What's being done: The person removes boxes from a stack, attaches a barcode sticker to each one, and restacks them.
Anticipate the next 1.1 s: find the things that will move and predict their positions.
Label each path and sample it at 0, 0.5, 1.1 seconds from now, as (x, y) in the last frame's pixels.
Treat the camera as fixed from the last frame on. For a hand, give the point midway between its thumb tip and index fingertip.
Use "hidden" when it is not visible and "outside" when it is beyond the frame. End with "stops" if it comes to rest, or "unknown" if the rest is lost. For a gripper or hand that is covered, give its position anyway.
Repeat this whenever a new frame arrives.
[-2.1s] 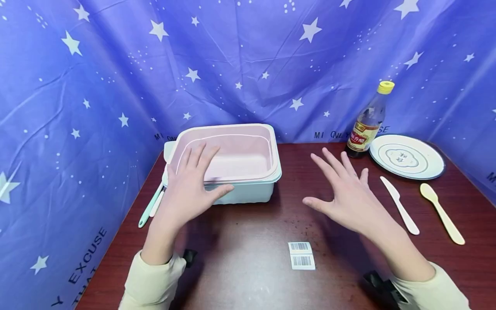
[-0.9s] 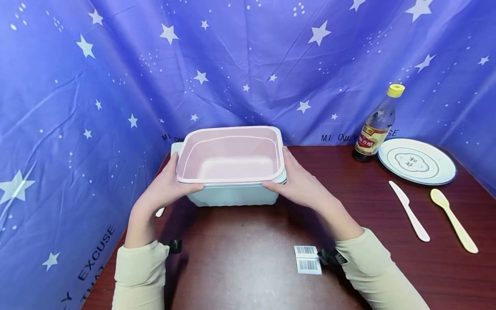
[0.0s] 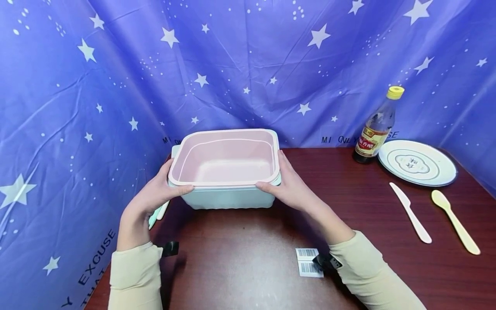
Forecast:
pink plastic tub: (226, 160) (223, 154) (227, 133)
left hand: (185, 171) (184, 165) (176, 149)
right hand: (266, 164) (270, 159) (289, 143)

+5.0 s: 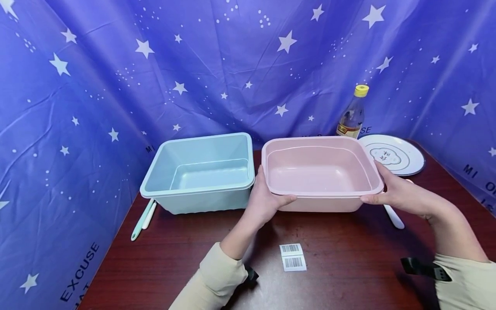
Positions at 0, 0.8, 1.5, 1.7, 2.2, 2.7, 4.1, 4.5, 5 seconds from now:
white barcode sticker: (291, 250) (291, 250) (291, 250) (291, 250) (291, 250) (289, 246) (293, 228) (301, 228) (294, 245)
white barcode sticker: (294, 263) (294, 263) (294, 263) (294, 263) (294, 263) (289, 259) (290, 244) (284, 252) (280, 249)
light blue sticker backing sheet: (292, 257) (292, 257) (292, 257) (292, 257) (292, 257) (289, 253) (289, 235) (284, 243) (283, 244)
left hand: (288, 180) (279, 181) (272, 207) (276, 221) (282, 244) (286, 250) (286, 232) (278, 238) (295, 235)
right hand: (370, 176) (388, 158) (335, 199) (320, 215) (307, 242) (301, 249) (303, 228) (314, 223) (304, 240)

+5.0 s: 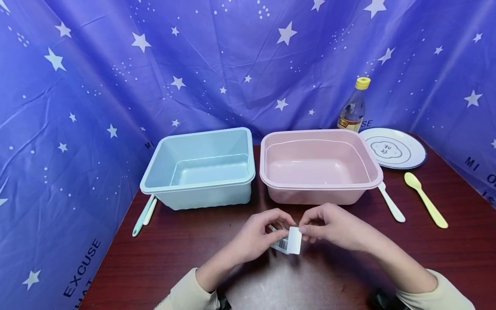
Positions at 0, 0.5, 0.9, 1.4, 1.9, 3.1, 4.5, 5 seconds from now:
white barcode sticker: (295, 240) (292, 221) (290, 215) (307, 211) (314, 201) (314, 197) stops
white barcode sticker: (281, 245) (281, 245) (281, 245) (281, 245) (281, 245) hidden (277, 240) (280, 224)
light blue sticker backing sheet: (281, 240) (281, 240) (281, 240) (281, 240) (281, 240) (281, 240) (276, 232) (279, 217)
left hand: (296, 231) (287, 221) (284, 217) (300, 214) (311, 207) (313, 208) (271, 231) (276, 217)
right hand: (305, 235) (303, 219) (308, 218) (323, 216) (330, 209) (325, 207) (289, 230) (291, 219)

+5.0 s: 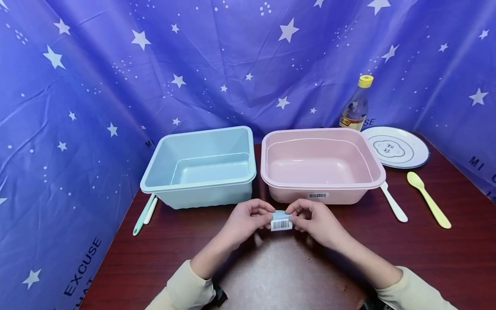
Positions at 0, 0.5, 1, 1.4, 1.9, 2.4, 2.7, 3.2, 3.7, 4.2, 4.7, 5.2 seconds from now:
white barcode sticker: (281, 225) (279, 219) (282, 222) (282, 227) (281, 225) (288, 224) (287, 223) (284, 221) (282, 211) (266, 210) (244, 209) (220, 205)
light blue sticker backing sheet: (281, 219) (280, 211) (282, 212) (283, 213) (273, 214) (263, 221) (268, 227) stops
left hand: (278, 217) (277, 213) (285, 218) (284, 216) (270, 211) (260, 219) (271, 217) (289, 225) (277, 213) (262, 211) (239, 212) (217, 212)
right hand: (292, 219) (291, 226) (286, 227) (289, 227) (291, 228) (304, 229) (303, 229) (289, 225) (296, 215) (280, 213) (258, 211) (235, 213)

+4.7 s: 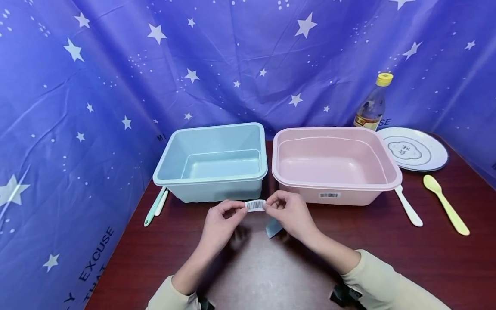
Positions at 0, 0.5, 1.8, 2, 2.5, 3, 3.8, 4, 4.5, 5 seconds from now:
white barcode sticker: (255, 206) (230, 202) (215, 191) stops
left hand: (250, 209) (228, 208) (213, 202) (214, 202) (212, 202) (217, 203) (279, 195) (286, 190) (289, 179) (295, 171)
right hand: (269, 209) (246, 210) (227, 204) (223, 204) (225, 204) (246, 205) (302, 184) (322, 169) (383, 145) (390, 167)

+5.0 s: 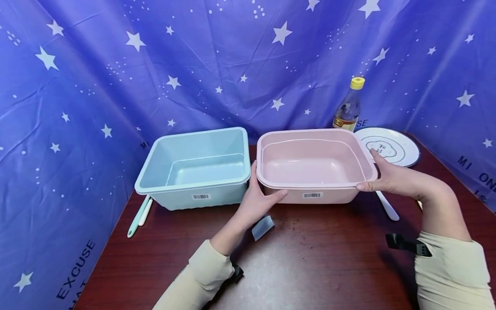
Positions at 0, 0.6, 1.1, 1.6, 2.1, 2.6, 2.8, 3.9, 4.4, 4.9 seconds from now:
pink plastic tub: (315, 165) (317, 165) (319, 162) (323, 154) (316, 138) (305, 129) (294, 128) (243, 126) (220, 132) (198, 133)
white barcode sticker: (313, 195) (316, 195) (319, 194) (324, 190) (314, 182) (300, 178) (290, 175) (242, 168) (221, 169) (200, 169)
left hand: (277, 173) (274, 172) (276, 173) (274, 169) (260, 159) (243, 152) (232, 148) (186, 140) (163, 144) (144, 145)
right hand: (366, 166) (366, 166) (370, 163) (378, 154) (374, 143) (370, 140) (358, 137) (298, 130) (272, 134) (245, 132)

